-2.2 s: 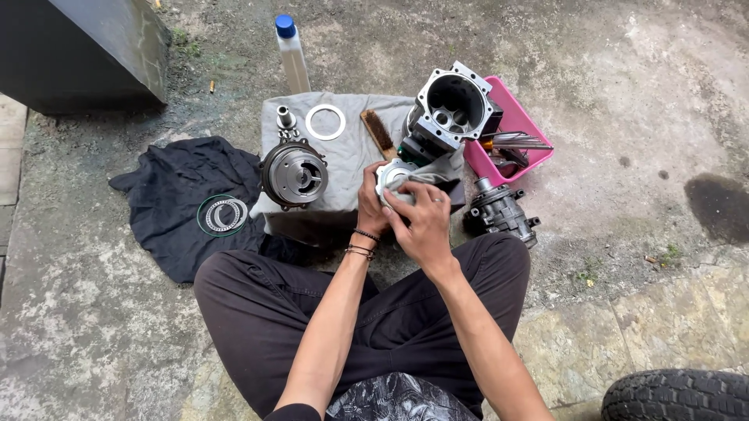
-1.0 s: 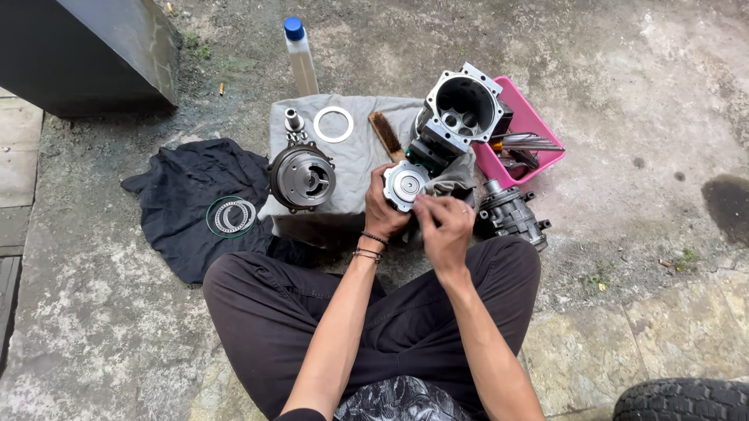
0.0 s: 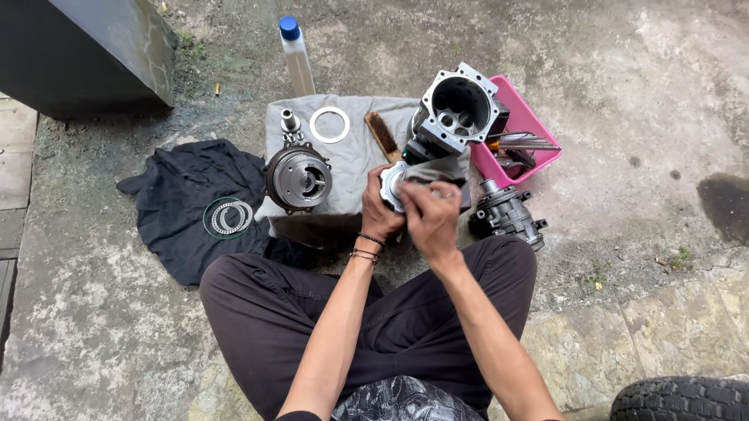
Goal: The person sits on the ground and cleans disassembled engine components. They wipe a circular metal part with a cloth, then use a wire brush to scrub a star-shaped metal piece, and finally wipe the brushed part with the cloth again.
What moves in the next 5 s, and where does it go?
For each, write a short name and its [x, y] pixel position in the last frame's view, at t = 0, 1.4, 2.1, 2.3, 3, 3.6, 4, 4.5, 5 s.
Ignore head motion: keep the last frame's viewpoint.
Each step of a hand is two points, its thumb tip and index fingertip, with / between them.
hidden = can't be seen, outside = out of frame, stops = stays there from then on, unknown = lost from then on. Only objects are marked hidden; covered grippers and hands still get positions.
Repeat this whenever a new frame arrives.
metal wobble plate with pistons: [394, 186] [405, 187] [402, 184] [402, 183] [398, 183] [393, 177] [399, 188] [420, 203] [418, 205]
grey wiping cloth: [435, 174] [449, 184] [446, 184] [447, 183] [440, 178] [447, 195] [443, 172] [442, 168] [452, 175]
left hand: [411, 204]/[392, 170] [411, 207]/[392, 167] [409, 206]/[390, 164] [416, 204]/[391, 163] [414, 200]/[392, 166] [397, 184]/[381, 158] [394, 185]/[386, 172] [430, 197]/[409, 184] [422, 210]/[420, 190]
right hand: [400, 194]/[397, 191] [440, 201]/[437, 192] [415, 211]/[418, 196] [411, 212]/[410, 202] [394, 206]/[406, 182] [460, 188]/[458, 180] [433, 185]/[438, 165] [431, 176]/[433, 170] [425, 191]/[425, 188]

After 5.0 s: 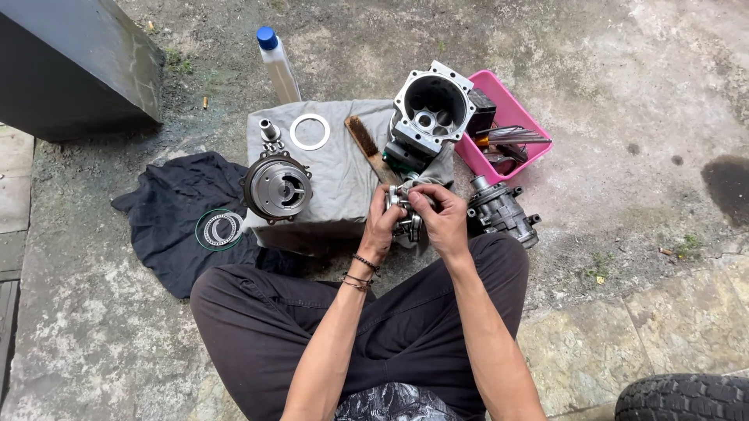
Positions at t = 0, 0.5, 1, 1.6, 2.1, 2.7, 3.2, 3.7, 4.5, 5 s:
metal wobble plate with pistons: [403, 208] [404, 210] [402, 209] [403, 209] [400, 213] [408, 229] [402, 226] [409, 242] [393, 231] [384, 234]
left hand: [407, 214]/[405, 193] [408, 219]/[402, 194] [406, 220]/[396, 192] [409, 225]/[398, 192] [396, 228]/[403, 193] [405, 246]/[410, 206] [401, 241]/[405, 198] [411, 253]/[418, 206] [381, 237]/[387, 193] [364, 224]/[387, 200]
right hand: [407, 195]/[407, 191] [409, 203]/[417, 196] [421, 191]/[428, 184] [419, 200]/[429, 197] [407, 212]/[416, 172] [409, 216]/[414, 195] [414, 225]/[417, 205] [413, 221]/[405, 218] [410, 218]/[402, 204] [412, 216]/[401, 198]

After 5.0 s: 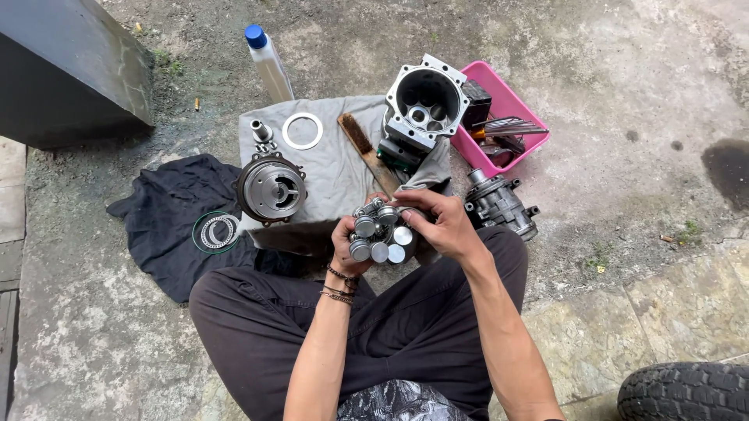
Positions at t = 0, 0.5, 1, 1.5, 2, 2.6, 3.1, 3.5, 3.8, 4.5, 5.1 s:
metal wobble plate with pistons: [379, 233] [370, 203] [359, 199] [367, 195] [364, 196] [364, 192] [360, 191] [362, 192] [359, 185] [366, 193] [375, 199]
grey wiping cloth: [428, 178] [424, 177] [413, 190] [427, 194] [427, 198] [417, 180] [417, 177] [414, 175] [414, 180] [406, 180] [409, 188]
left hand: [359, 224]/[382, 199] [345, 200]/[362, 176] [330, 188]/[354, 186] [336, 192]/[358, 178] [351, 188]/[347, 180] [361, 190]/[353, 181] [361, 195]/[352, 184] [365, 197]/[357, 185] [361, 195]/[357, 184] [369, 206]/[359, 191] [386, 218]/[373, 191]
right hand: [406, 214]/[395, 197] [393, 215]/[397, 186] [374, 231]/[373, 222] [408, 212]/[422, 216] [441, 221]/[467, 184] [376, 213]/[379, 189] [385, 185]/[389, 181] [389, 177]/[397, 182] [357, 195]/[373, 170] [388, 194]/[395, 185] [401, 196]/[385, 210]

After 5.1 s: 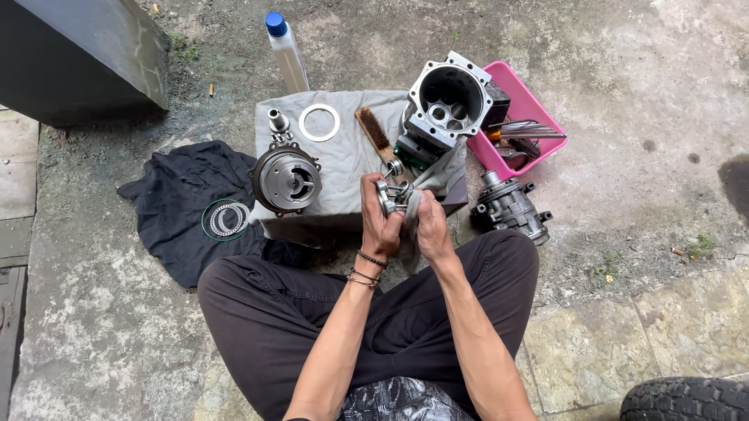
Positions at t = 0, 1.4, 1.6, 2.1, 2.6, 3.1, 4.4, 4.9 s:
metal wobble plate with pistons: [393, 194] [383, 201] [377, 202] [383, 201] [390, 198] [397, 203] [381, 195] [379, 197]
grey wiping cloth: [428, 185] [439, 189] [434, 180] [437, 184] [446, 185] [445, 184] [439, 184] [437, 182]
left hand: [403, 214]/[392, 186] [363, 205]/[369, 181] [351, 203]/[375, 174] [352, 202]/[380, 173] [361, 196]/[384, 180] [375, 197]/[386, 185] [365, 192]/[372, 190] [361, 196]/[370, 185]
right hand: [420, 192]/[402, 205] [457, 198]/[426, 205] [398, 228]/[399, 197] [406, 220]/[410, 212] [434, 198]/[431, 189] [426, 194]/[420, 211] [391, 235]/[388, 206] [406, 210]/[403, 188]

